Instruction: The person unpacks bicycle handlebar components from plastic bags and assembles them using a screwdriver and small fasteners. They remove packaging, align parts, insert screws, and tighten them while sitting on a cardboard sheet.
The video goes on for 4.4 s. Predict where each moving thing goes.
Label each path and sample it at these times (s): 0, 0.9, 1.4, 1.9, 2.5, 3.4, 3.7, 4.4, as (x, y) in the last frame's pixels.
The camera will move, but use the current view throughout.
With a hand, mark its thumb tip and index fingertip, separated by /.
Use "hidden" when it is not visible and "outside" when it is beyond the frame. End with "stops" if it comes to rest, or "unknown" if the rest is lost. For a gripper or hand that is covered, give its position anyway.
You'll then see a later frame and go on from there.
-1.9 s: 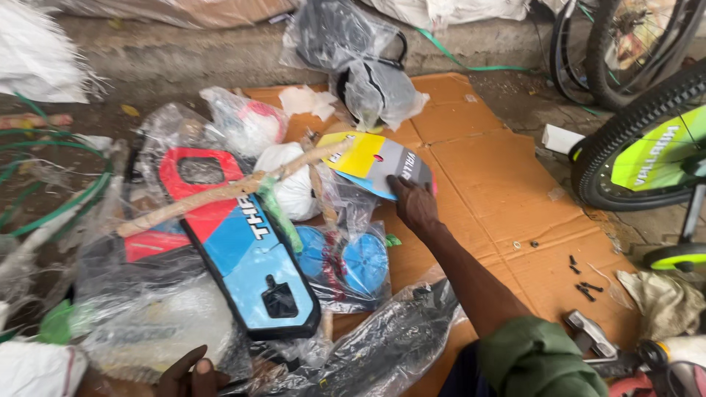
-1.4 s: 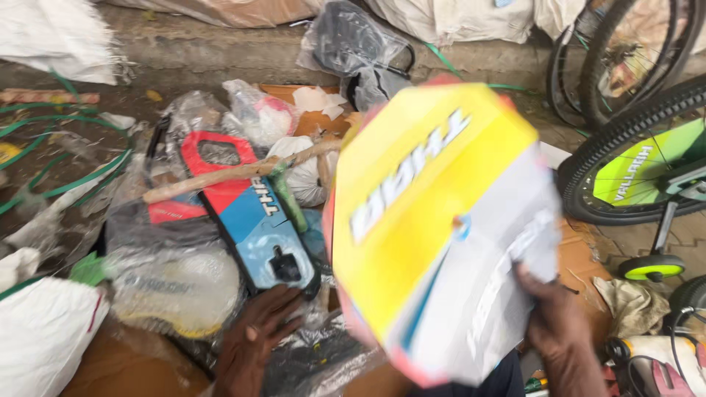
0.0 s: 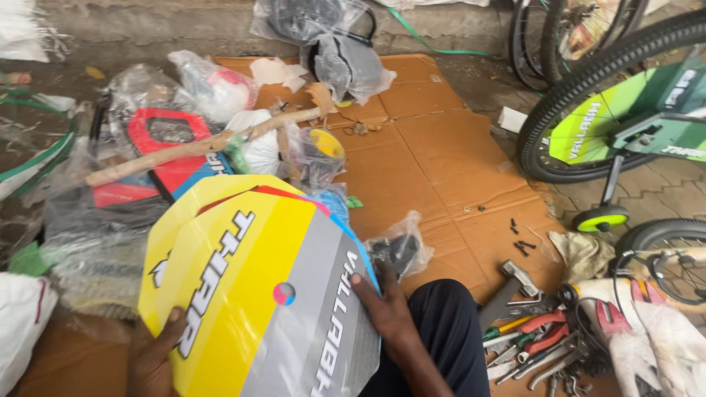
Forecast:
stack of colourful printed wheel covers: (265, 292) (440, 112) (421, 124) stops
clear plastic mudguard bag: (397, 248) (328, 282) (311, 313) (319, 293) (210, 316) (222, 261) (273, 264) (268, 277)
black and yellow mudguard with metal bracket: hidden (323, 279) (306, 306) (307, 298) (199, 321) (233, 286) (275, 292) (275, 277)
left hand: (183, 314)/(186, 282) (188, 281)/(219, 279) (240, 278)/(234, 275) (267, 319)/(269, 296) (172, 269)/(150, 279) (202, 260)/(209, 261) (250, 247)/(252, 249) (218, 283)/(219, 294)
right hand: (357, 282)/(376, 267) (451, 140)/(448, 142) (370, 255)/(373, 246) (300, 221)/(293, 195) (210, 292)/(212, 273) (211, 264)/(210, 253) (259, 250)/(262, 246) (324, 227)/(311, 209)

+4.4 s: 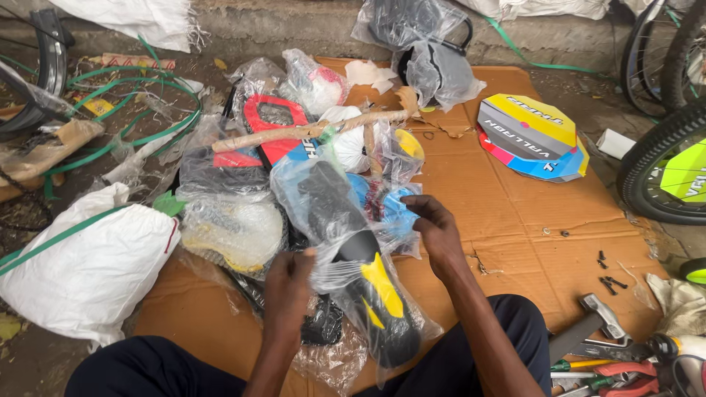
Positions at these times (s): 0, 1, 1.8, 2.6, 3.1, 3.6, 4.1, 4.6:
clear plastic mudguard bag: (347, 259) (377, 265) (360, 286) (344, 268) (351, 236) (342, 255) (359, 265) (385, 245)
black and yellow mudguard with metal bracket: (359, 259) (390, 265) (346, 276) (345, 285) (370, 269) (368, 241) (380, 290) (429, 224)
black and yellow mudguard with pointed mount: (373, 311) (384, 311) (353, 315) (367, 319) (376, 321) (384, 300) (390, 316) (467, 204)
left hand: (314, 251)/(310, 262) (369, 203)/(371, 222) (310, 230)/(283, 207) (315, 173)/(313, 182) (344, 197)/(344, 220) (286, 167)/(289, 171) (351, 231)/(352, 235) (329, 273)/(321, 274)
right hand: (414, 223)/(404, 203) (387, 177)/(386, 172) (360, 211)/(358, 197) (330, 164)/(324, 157) (346, 133)/(348, 126) (372, 158)/(363, 124) (346, 247)/(346, 212) (483, 191)/(457, 184)

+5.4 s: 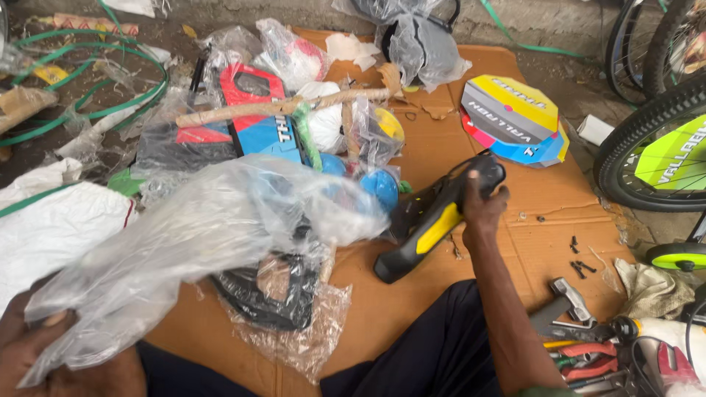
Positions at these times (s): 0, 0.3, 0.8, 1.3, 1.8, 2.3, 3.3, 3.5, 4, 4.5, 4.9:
clear plastic mudguard bag: (204, 243) (304, 265) (369, 371) (360, 374) stops
black and yellow mudguard with metal bracket: (436, 224) (434, 224) (434, 224) (434, 224) (446, 203) (426, 207) (283, 158) (239, 134) (272, 149) stops
yellow screwdriver with green handle: hidden (547, 348) (547, 348) (547, 348) (547, 348) (547, 348) (579, 265) (587, 244) (346, 269) (317, 249) (312, 241)
red-handled pliers: (588, 360) (588, 360) (588, 360) (588, 360) (596, 364) (619, 374) hidden hidden hidden hidden hidden
left hand: (71, 312)/(66, 298) (241, 298)/(242, 278) (358, 353)/(359, 357) (354, 353)/(366, 318) (458, 213)/(435, 186) (418, 236)/(403, 194) (228, 142)/(221, 120) (199, 141)/(180, 131) (265, 181)/(257, 165) (273, 175)/(264, 163) (277, 172)/(268, 167)
right hand: (472, 167)/(506, 181) (342, 291)/(334, 267) (380, 308)/(374, 286) (460, 287)/(460, 280) (534, 376)/(538, 361) (560, 379)/(560, 363) unknown

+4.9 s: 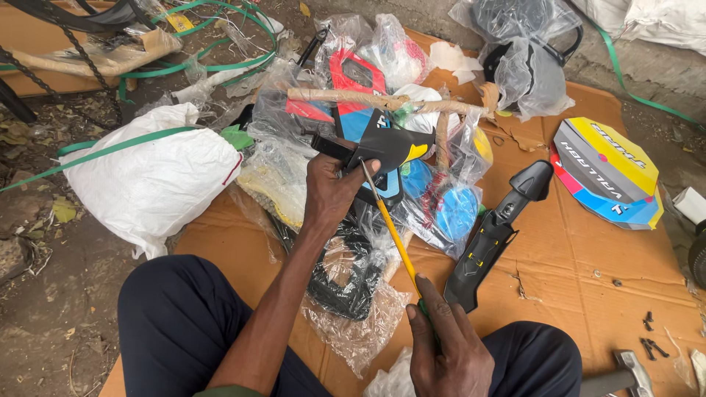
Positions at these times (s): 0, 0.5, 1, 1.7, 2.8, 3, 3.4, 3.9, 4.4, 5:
black and yellow mudguard with metal bracket: (384, 146) (383, 149) (384, 152) (375, 147) (379, 152) (379, 152) (376, 154) (371, 144) (282, 168) (328, 243)
yellow screwdriver with green handle: (397, 243) (397, 246) (390, 252) (390, 242) (392, 245) (384, 248) (380, 253) (399, 252) (388, 335) (388, 335)
left hand: (378, 165)/(369, 158) (378, 173)/(372, 167) (376, 178)/(367, 172) (364, 168)/(342, 147) (367, 176)/(362, 161) (369, 178)/(360, 166) (368, 181)/(357, 171) (371, 169)/(366, 153) (436, 229)/(410, 215) (406, 286)/(401, 279)
right hand: (413, 309)/(424, 273) (412, 306)/(426, 277) (398, 312)/(408, 302) (401, 294)/(414, 268) (399, 297)/(413, 272) (390, 299)/(405, 279) (385, 303)/(397, 292) (411, 302)/(400, 294) (428, 329)/(429, 318) (421, 265)/(417, 263)

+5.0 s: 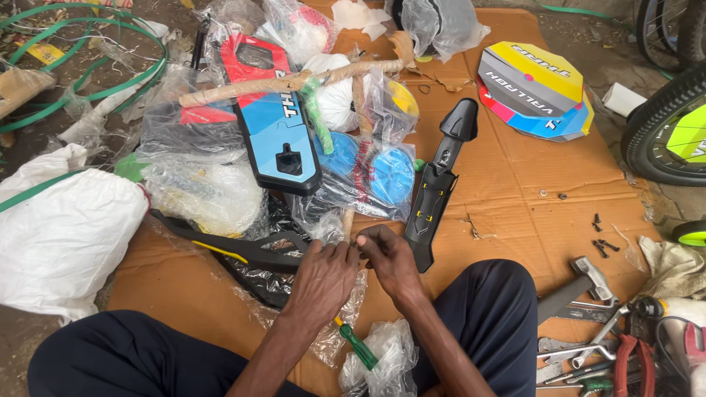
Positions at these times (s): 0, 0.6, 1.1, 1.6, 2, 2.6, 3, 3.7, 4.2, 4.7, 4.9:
black and yellow mudguard with metal bracket: (248, 251) (242, 250) (235, 253) (231, 248) (237, 249) (224, 252) (219, 253) (220, 254) (227, 254) (214, 260) (217, 252)
left hand: (350, 266)/(344, 261) (355, 255)/(343, 257) (354, 257)/(343, 257) (355, 259)/(342, 259) (339, 266)/(339, 252) (343, 240)/(341, 235) (347, 244)/(345, 234) (349, 248)/(347, 239) (351, 250)/(350, 241) (353, 261)/(348, 243) (349, 266)/(335, 240)
right hand: (361, 240)/(360, 238) (358, 245)/(350, 241) (356, 243)/(352, 249) (354, 244)/(355, 249) (353, 251)/(355, 247) (366, 249)/(366, 232) (369, 244)/(366, 235) (364, 249)/(363, 238) (369, 247)/(362, 263) (366, 252)/(366, 255) (513, 219)/(512, 220)

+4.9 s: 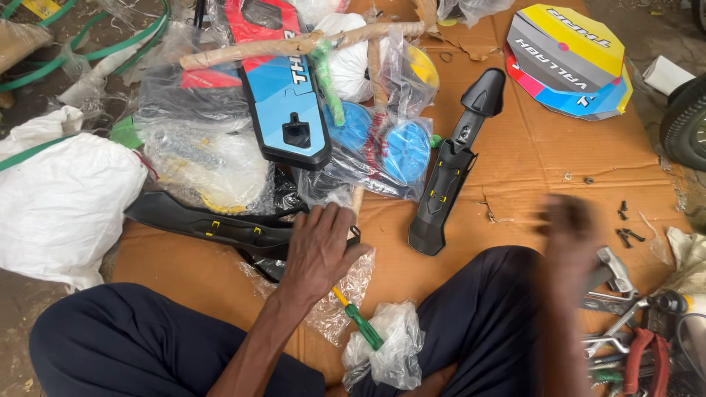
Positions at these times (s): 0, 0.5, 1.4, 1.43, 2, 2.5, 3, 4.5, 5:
black and yellow mudguard with metal bracket: (226, 228) (244, 229) (528, 138) (542, 136) (625, 150) (625, 158) stops
black and yellow mudguard with pointed mount: (453, 160) (453, 160) (453, 160) (453, 160) (474, 154) (487, 185) (382, 204) (350, 225) (348, 230)
left hand: (363, 250)/(349, 222) (338, 268)/(339, 246) outside outside (471, 233)/(452, 186) (452, 261)/(458, 229) (392, 239)/(367, 191) (364, 179)/(358, 179) (362, 186)/(358, 188)
right hand: (544, 210)/(542, 211) (643, 248)/(658, 253) (472, 258)/(532, 218) (487, 246)/(546, 215) (556, 189)/(612, 202) (553, 185)/(522, 175) (396, 223)/(394, 217) (384, 218)/(382, 196) (381, 213)/(372, 207)

